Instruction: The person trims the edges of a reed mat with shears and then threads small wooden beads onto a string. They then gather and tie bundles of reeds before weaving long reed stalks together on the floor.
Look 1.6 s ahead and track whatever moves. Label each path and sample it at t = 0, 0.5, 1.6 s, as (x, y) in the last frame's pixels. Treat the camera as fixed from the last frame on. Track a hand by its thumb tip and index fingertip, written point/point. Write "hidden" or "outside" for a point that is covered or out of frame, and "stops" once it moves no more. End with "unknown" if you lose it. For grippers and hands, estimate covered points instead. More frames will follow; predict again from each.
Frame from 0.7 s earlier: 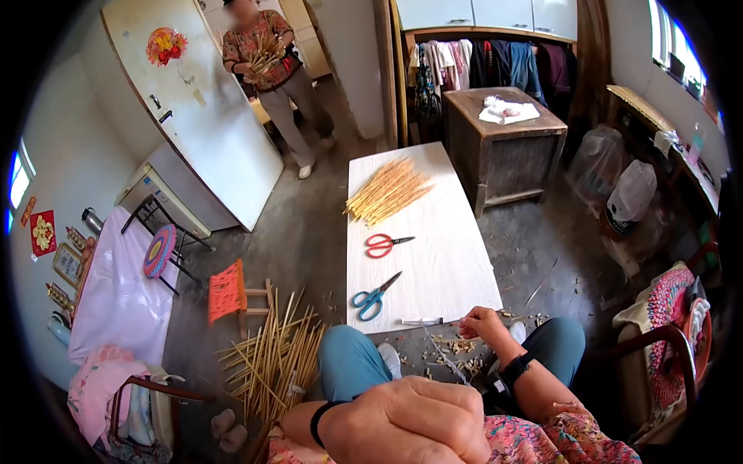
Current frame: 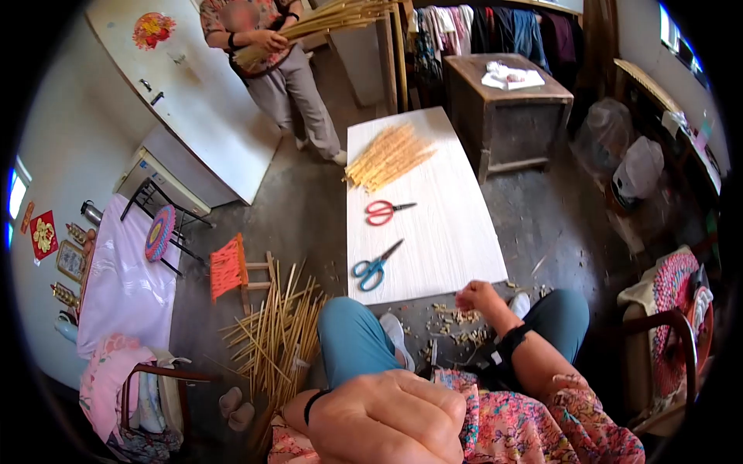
left hand: outside outside (373, 168)/(351, 147)
right hand: (458, 289)/(460, 292) (480, 269)/(482, 276) (510, 228)/(513, 233)

